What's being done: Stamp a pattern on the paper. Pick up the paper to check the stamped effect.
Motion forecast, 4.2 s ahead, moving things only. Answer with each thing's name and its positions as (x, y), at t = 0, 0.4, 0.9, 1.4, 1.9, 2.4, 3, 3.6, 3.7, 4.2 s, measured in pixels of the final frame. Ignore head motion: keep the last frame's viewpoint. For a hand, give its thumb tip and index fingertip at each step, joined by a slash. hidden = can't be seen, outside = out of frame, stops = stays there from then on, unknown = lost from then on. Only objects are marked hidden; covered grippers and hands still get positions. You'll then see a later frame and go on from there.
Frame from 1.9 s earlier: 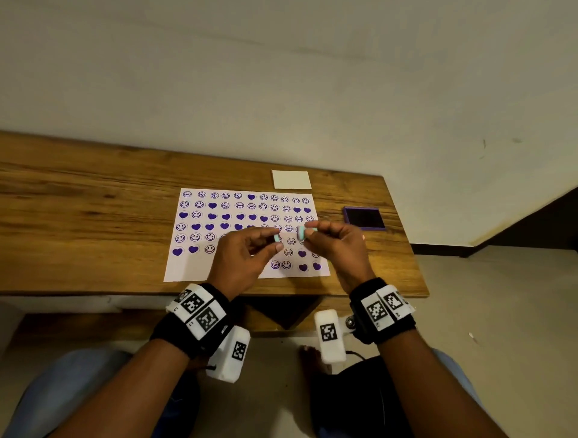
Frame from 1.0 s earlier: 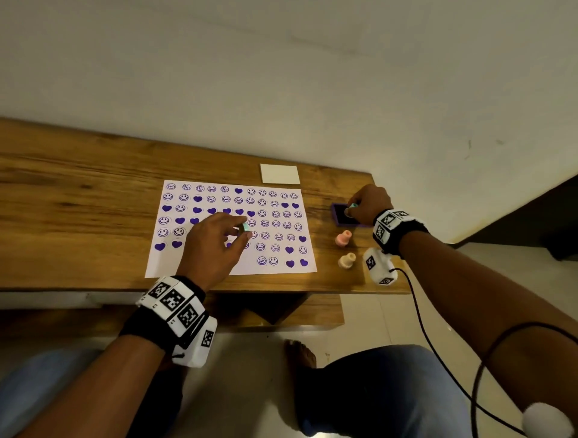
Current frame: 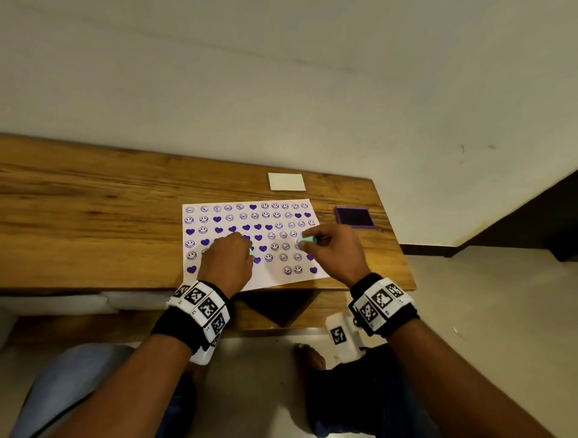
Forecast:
cyan stamp: (306, 240) (287, 262) (276, 266) (273, 268) (318, 236) (331, 235) (297, 243) (297, 244) (297, 248) (378, 235)
cyan stamp cap: (249, 253) (247, 242) (252, 246) (249, 251) (242, 251) (250, 254) (287, 237) (291, 243) (291, 247) (372, 237)
left hand: (250, 253)/(248, 244) (253, 243)/(249, 236) (259, 246)/(256, 235) (255, 253)/(253, 242) (250, 253)/(247, 240) (257, 253)/(257, 242) (287, 245)/(286, 229) (290, 252)/(288, 236) (290, 254)/(289, 238) (258, 241)/(256, 232)
right hand: (300, 241)/(303, 233) (280, 263)/(285, 255) (268, 267)/(275, 262) (266, 267)/(274, 261) (307, 232)/(311, 237) (323, 233)/(327, 230) (300, 243)/(297, 237) (300, 247)/(296, 239) (299, 250)/(295, 241) (370, 233)/(376, 223)

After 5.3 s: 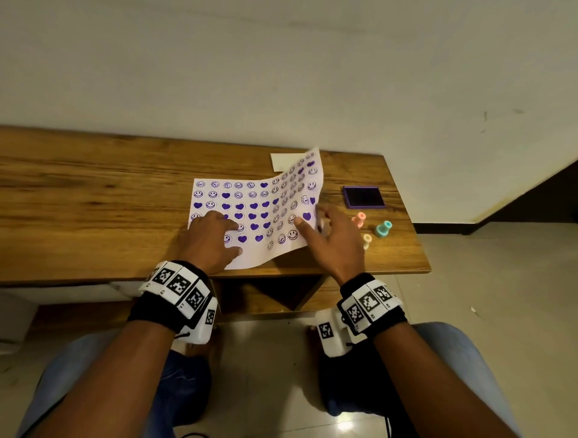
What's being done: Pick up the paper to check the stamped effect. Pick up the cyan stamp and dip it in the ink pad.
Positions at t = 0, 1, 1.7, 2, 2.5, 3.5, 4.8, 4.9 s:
cyan stamp: (385, 228) (385, 228) (385, 228) (385, 228) (385, 228) (382, 229) (348, 193) (362, 187)
cyan stamp cap: (381, 231) (381, 231) (381, 231) (381, 231) (381, 231) (380, 231) (269, 210) (275, 214)
paper sheet with purple smileys and hearts: (259, 219) (296, 133) (280, 123) (280, 124) (278, 184) (257, 223) stops
left hand: (242, 250)/(236, 225) (255, 243)/(249, 225) (257, 249)/(252, 229) (257, 249)/(254, 228) (274, 226)/(273, 225) (248, 235)/(245, 214) (271, 216)/(271, 205) (276, 220)/(273, 208)
right hand: (296, 218)/(314, 208) (364, 178)/(360, 175) (353, 169)/(349, 168) (355, 171)/(351, 167) (337, 199)/(337, 198) (381, 212)/(387, 205) (348, 194)/(349, 187) (364, 186)/(368, 179)

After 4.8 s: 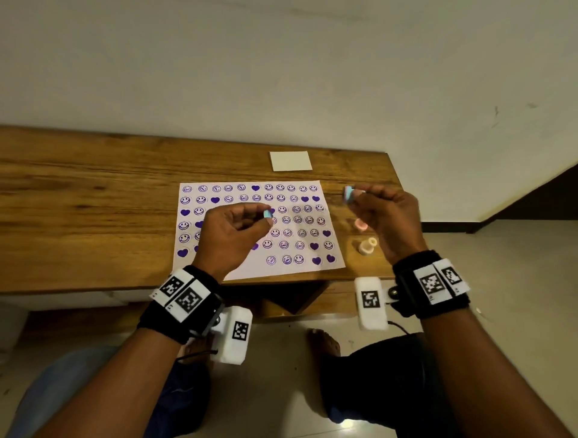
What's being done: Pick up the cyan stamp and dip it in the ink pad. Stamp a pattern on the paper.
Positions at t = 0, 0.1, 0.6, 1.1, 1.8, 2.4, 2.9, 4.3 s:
cyan stamp: (352, 194) (367, 187) (366, 192) (366, 190) (301, 240) (276, 245) (271, 250) (298, 224)
cyan stamp cap: (267, 214) (274, 218) (279, 237) (274, 233) (244, 235) (242, 221) (239, 221) (290, 223)
left hand: (270, 220)/(270, 208) (275, 224)/(272, 212) (286, 242)/(286, 223) (280, 240)/(279, 222) (254, 236)/(252, 227) (250, 219)/(247, 209) (249, 220)/(245, 210) (290, 233)/(289, 214)
right hand: (352, 195)/(353, 188) (369, 186)/(373, 179) (362, 194)/(366, 189) (360, 192)/(363, 188) (291, 241)/(296, 233) (266, 243)/(273, 238) (261, 248)/(268, 241) (303, 218)/(297, 217)

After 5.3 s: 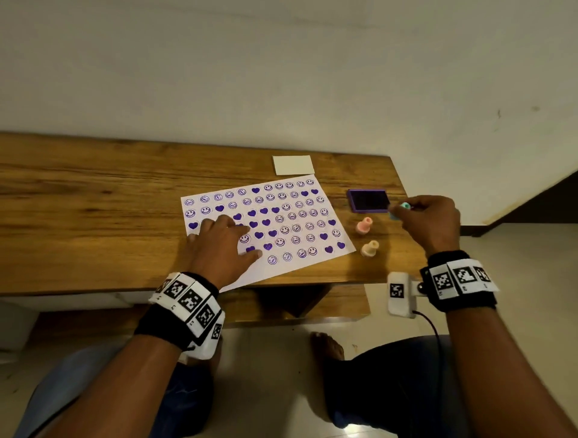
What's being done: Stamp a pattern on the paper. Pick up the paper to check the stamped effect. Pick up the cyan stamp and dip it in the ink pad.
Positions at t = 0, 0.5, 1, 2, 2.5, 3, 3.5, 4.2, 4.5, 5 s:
cyan stamp: (402, 209) (394, 232) (399, 229) (399, 229) (399, 229) (399, 229) (399, 229) (399, 229) (381, 224) (349, 215)
cyan stamp cap: (396, 213) (391, 235) (396, 233) (396, 233) (396, 233) (396, 233) (396, 233) (396, 233) (377, 227) (344, 216)
paper sheet with purple smileys and hearts: (262, 228) (269, 226) (269, 227) (280, 190) (276, 127) (286, 112) (281, 184) (264, 226) stops
left hand: (262, 249)/(248, 226) (256, 247)/(248, 221) (255, 252)/(246, 226) (247, 231)/(244, 223) (269, 257)/(263, 238) (269, 261)/(264, 236) (291, 253)/(285, 259) (265, 269)/(257, 228) (264, 268)/(257, 227) (282, 247)/(279, 221)
right hand: (387, 204)/(395, 205) (388, 220)/(400, 216) (319, 248)/(347, 257) (345, 201)/(344, 202) (376, 169)/(371, 159) (379, 167)/(375, 157) (350, 200)/(350, 198) (329, 224)/(340, 215) (383, 199)/(388, 196) (353, 209)/(353, 205)

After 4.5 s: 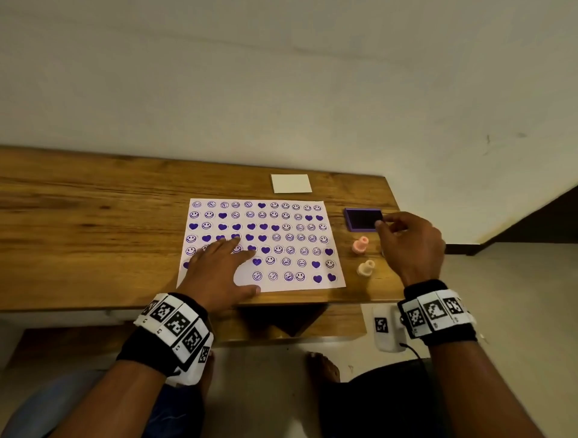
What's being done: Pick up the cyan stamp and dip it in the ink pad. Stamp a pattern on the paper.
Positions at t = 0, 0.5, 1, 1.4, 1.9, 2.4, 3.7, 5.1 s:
cyan stamp: (377, 244) (346, 235) (294, 251) (379, 199) (368, 214) (375, 192) (251, 272) (298, 254)
cyan stamp cap: (373, 247) (341, 236) (284, 251) (252, 228) (257, 234) (223, 248) (225, 242) (227, 251)
left hand: (260, 286)/(254, 244) (279, 266)/(276, 240) (286, 259)/(285, 237) (255, 236)/(251, 217) (262, 240)/(259, 222) (234, 255)/(231, 239) (237, 244)/(233, 227) (236, 249)/(231, 237)
right hand: (379, 219)/(384, 217) (349, 229)/(349, 225) (295, 257)/(291, 246) (374, 200)/(378, 198) (363, 218)/(368, 214) (367, 193)/(369, 194) (244, 268)/(253, 282) (292, 248)/(293, 247)

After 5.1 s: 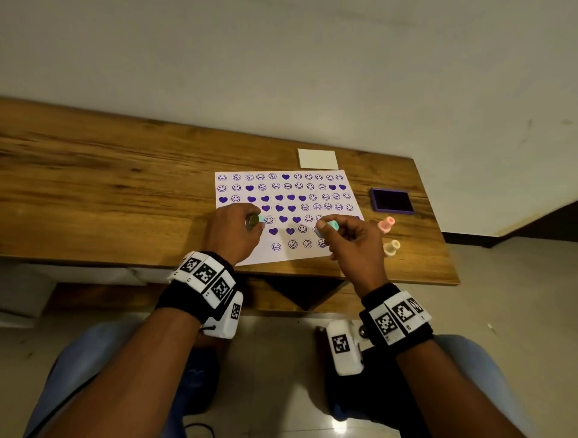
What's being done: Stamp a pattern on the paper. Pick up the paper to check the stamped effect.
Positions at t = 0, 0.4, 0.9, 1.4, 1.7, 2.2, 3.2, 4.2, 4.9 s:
cyan stamp: (329, 227) (327, 218) (326, 220) (325, 222) (351, 213) (427, 230) (426, 232) (426, 232) hidden
cyan stamp cap: (256, 219) (289, 206) (317, 217) (315, 222) (342, 215) (420, 234) (422, 235) (422, 235) hidden
paper sheet with purple smileys and hearts: (288, 215) (288, 215) (288, 215) (288, 215) (288, 215) (288, 215) (288, 215) (316, 146) (333, 84)
left hand: (263, 219)/(258, 207) (292, 212)/(290, 196) (319, 223)/(317, 204) (317, 230)/(316, 210) (310, 229)/(304, 209) (241, 226)/(227, 206) (241, 235)/(227, 206) (237, 219)/(225, 198) (261, 236)/(251, 212)
right hand: (322, 221)/(322, 220) (327, 213)/(324, 210) (328, 217)/(323, 216) (324, 222)/(316, 221) (341, 209)/(339, 208) (413, 230)/(421, 231) (330, 240)/(364, 255) (379, 179)/(377, 175) (410, 149)/(405, 142)

